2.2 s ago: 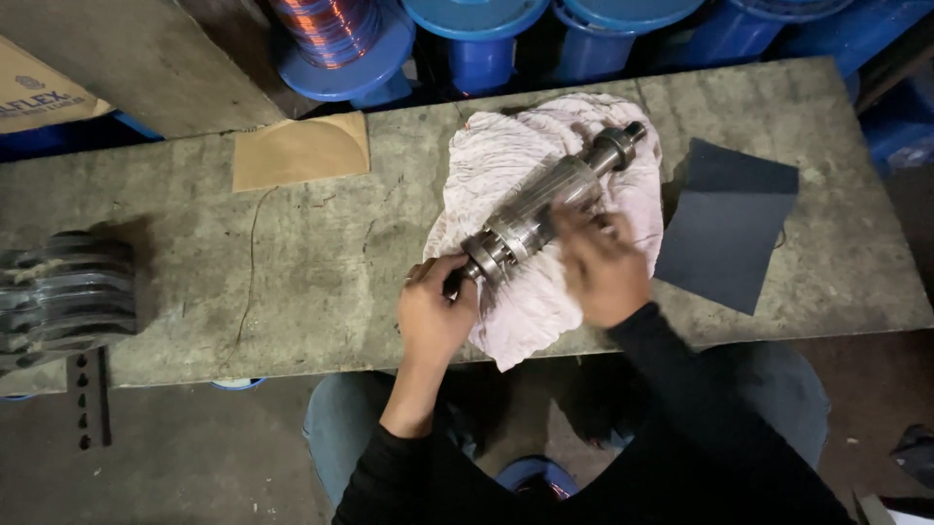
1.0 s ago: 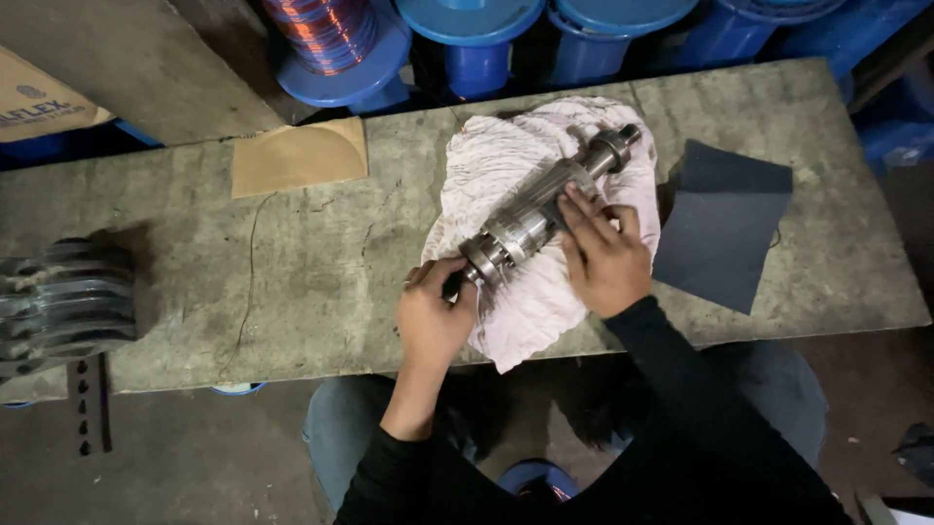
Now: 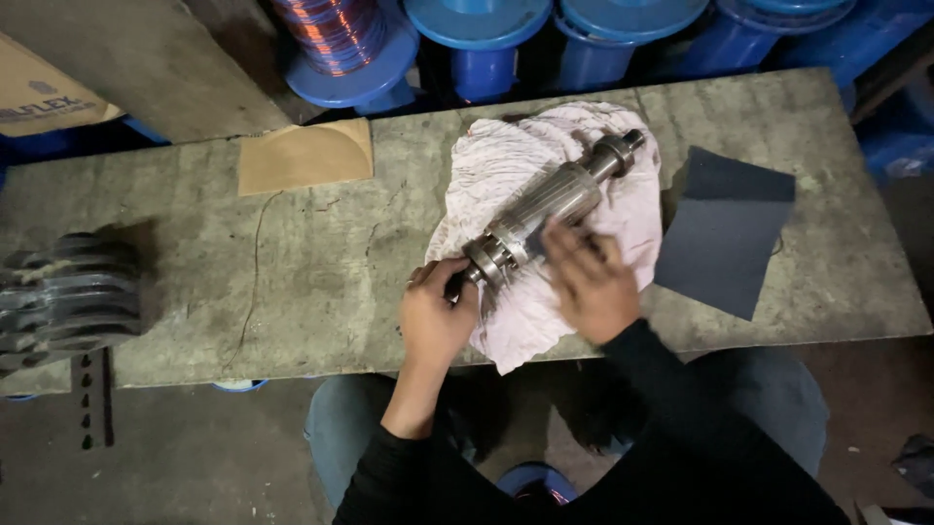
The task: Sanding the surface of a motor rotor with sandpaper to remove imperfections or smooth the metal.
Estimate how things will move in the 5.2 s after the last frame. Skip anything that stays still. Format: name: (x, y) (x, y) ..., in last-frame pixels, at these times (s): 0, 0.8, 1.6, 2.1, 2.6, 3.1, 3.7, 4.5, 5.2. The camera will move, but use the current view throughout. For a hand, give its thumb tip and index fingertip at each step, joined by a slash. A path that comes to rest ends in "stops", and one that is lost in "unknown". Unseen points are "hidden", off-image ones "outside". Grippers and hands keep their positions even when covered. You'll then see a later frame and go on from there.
small folded sandpaper piece: (537, 241) (549, 228) (659, 184) (640, 192) (630, 196) (617, 207) (549, 231) stops
left hand: (467, 282)/(468, 264) (465, 281)/(468, 265) (454, 272)/(457, 253) (441, 256)/(446, 237) (441, 253)/(445, 235) (460, 277)/(461, 267) (482, 289)/(476, 274) (488, 300)/(471, 269) (499, 308)/(469, 271)
right hand: (554, 267)/(542, 236) (559, 253)/(553, 225) (670, 195)/(669, 159) (647, 207)/(646, 171) (635, 210)/(632, 177) (616, 220)/(619, 185) (555, 257)/(555, 226) (547, 253)/(548, 223) (545, 255)/(545, 225)

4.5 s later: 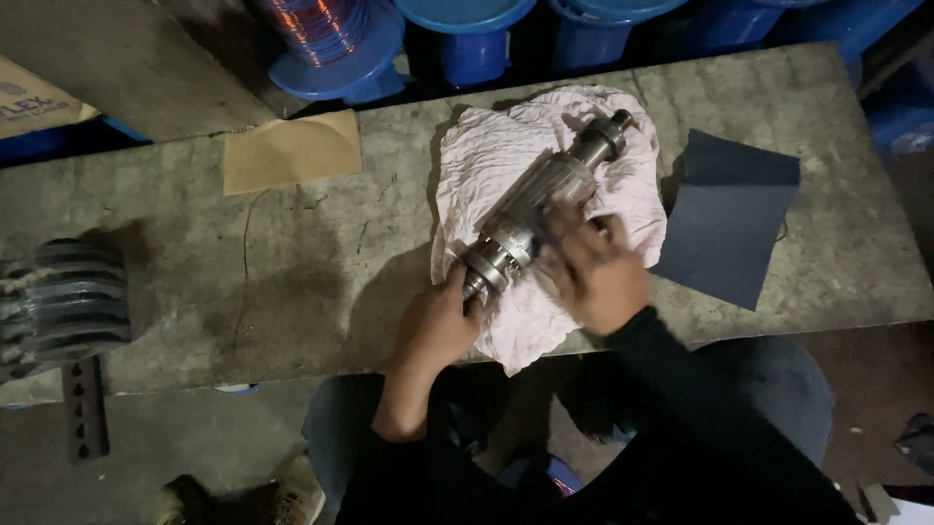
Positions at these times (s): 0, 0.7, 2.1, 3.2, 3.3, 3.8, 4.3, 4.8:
small folded sandpaper piece: (541, 223) (541, 223) (548, 217) (548, 218) (557, 204) (531, 241) (527, 249) (573, 195)
right hand: (543, 251)/(543, 220) (540, 253)/(540, 223) (556, 246)/(554, 205) (555, 250)/(554, 218) (559, 236)/(559, 197) (529, 273)/(532, 236) (519, 286)/(526, 250) (576, 216)/(574, 181)

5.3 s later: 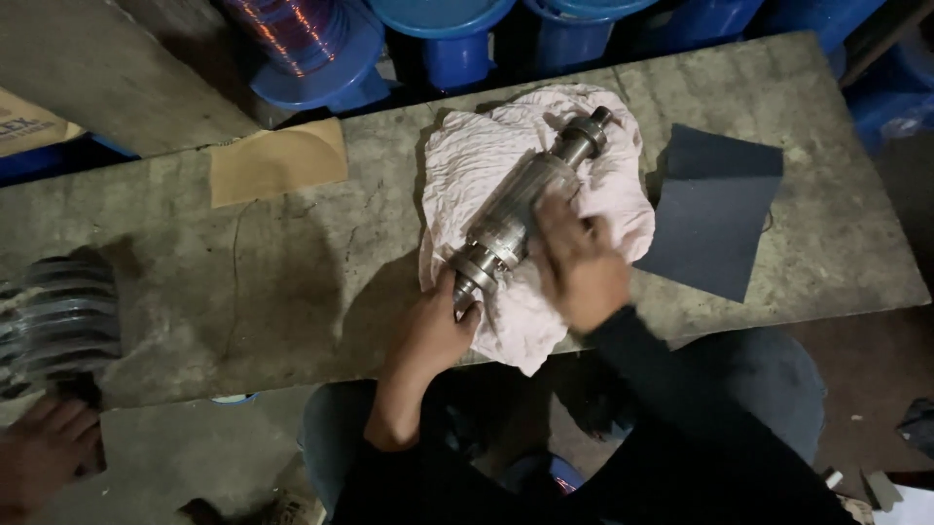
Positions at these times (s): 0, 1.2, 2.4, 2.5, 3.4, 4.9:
small folded sandpaper piece: (533, 214) (487, 263) (495, 262) (506, 245) (519, 235) (507, 249)
right hand: (531, 240)/(534, 201) (501, 302)/(485, 269) (507, 289)/(494, 258) (518, 271)/(500, 239) (529, 262)/(518, 230) (515, 277)/(502, 250)

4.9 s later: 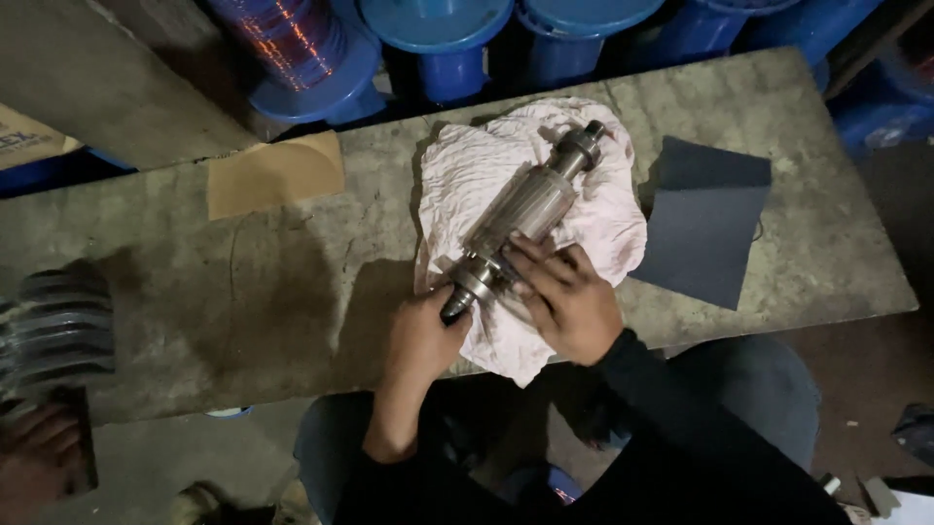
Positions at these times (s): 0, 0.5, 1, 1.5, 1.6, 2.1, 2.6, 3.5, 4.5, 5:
small folded sandpaper piece: (506, 258) (539, 219) (521, 243) (524, 241) (543, 205) (531, 229) (528, 233) (545, 206) (580, 205) (551, 184)
right hand: (515, 286)/(501, 259) (544, 234)/(533, 215) (524, 273)/(513, 239) (520, 276)/(517, 239) (545, 234)/(539, 202) (539, 255)/(530, 225) (529, 260)/(523, 230) (547, 236)/(545, 202) (585, 219)/(576, 180) (551, 196)/(546, 159)

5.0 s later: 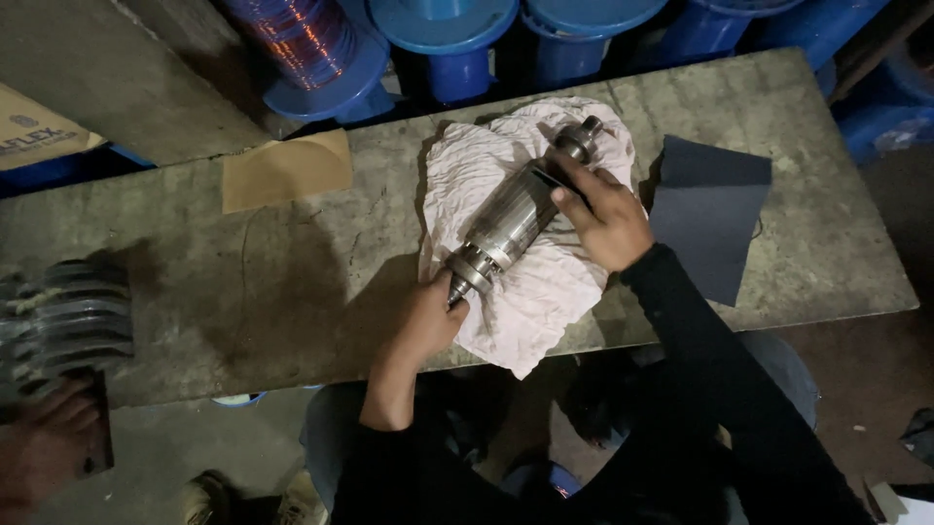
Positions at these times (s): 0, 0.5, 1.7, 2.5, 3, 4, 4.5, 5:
small folded sandpaper piece: (550, 179) (572, 193) (550, 207) (544, 212) (532, 219) (520, 235) (531, 229) (534, 223)
right hand: (550, 191)/(545, 155) (569, 203)/(562, 165) (561, 228)/(553, 198) (545, 234)/(538, 207) (534, 245)/(528, 211) (532, 282)/(510, 236) (556, 265)/(519, 226) (561, 258)/(522, 218)

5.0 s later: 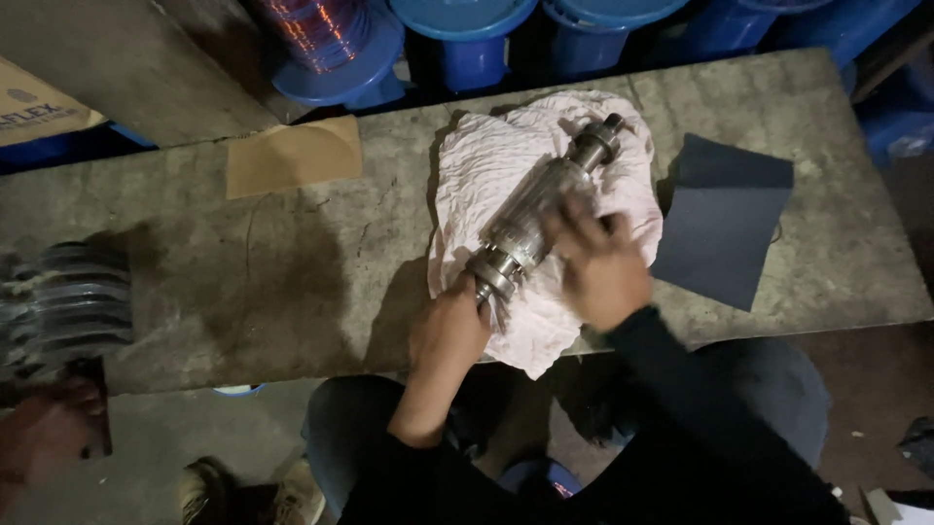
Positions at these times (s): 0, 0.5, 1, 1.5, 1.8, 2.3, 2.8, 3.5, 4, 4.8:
small folded sandpaper piece: (552, 220) (523, 246) (546, 234) (542, 232) (544, 228) (539, 227) (534, 241) (530, 245) (546, 227) (527, 243)
right hand: (577, 257)/(540, 215) (560, 292)/(514, 250) (567, 272)/(535, 230) (564, 278)/(531, 243) (566, 282)/(529, 227) (569, 284)/(530, 236) (560, 297)/(521, 251) (556, 300)/(519, 258) (571, 275)/(532, 237) (531, 287)/(512, 256)

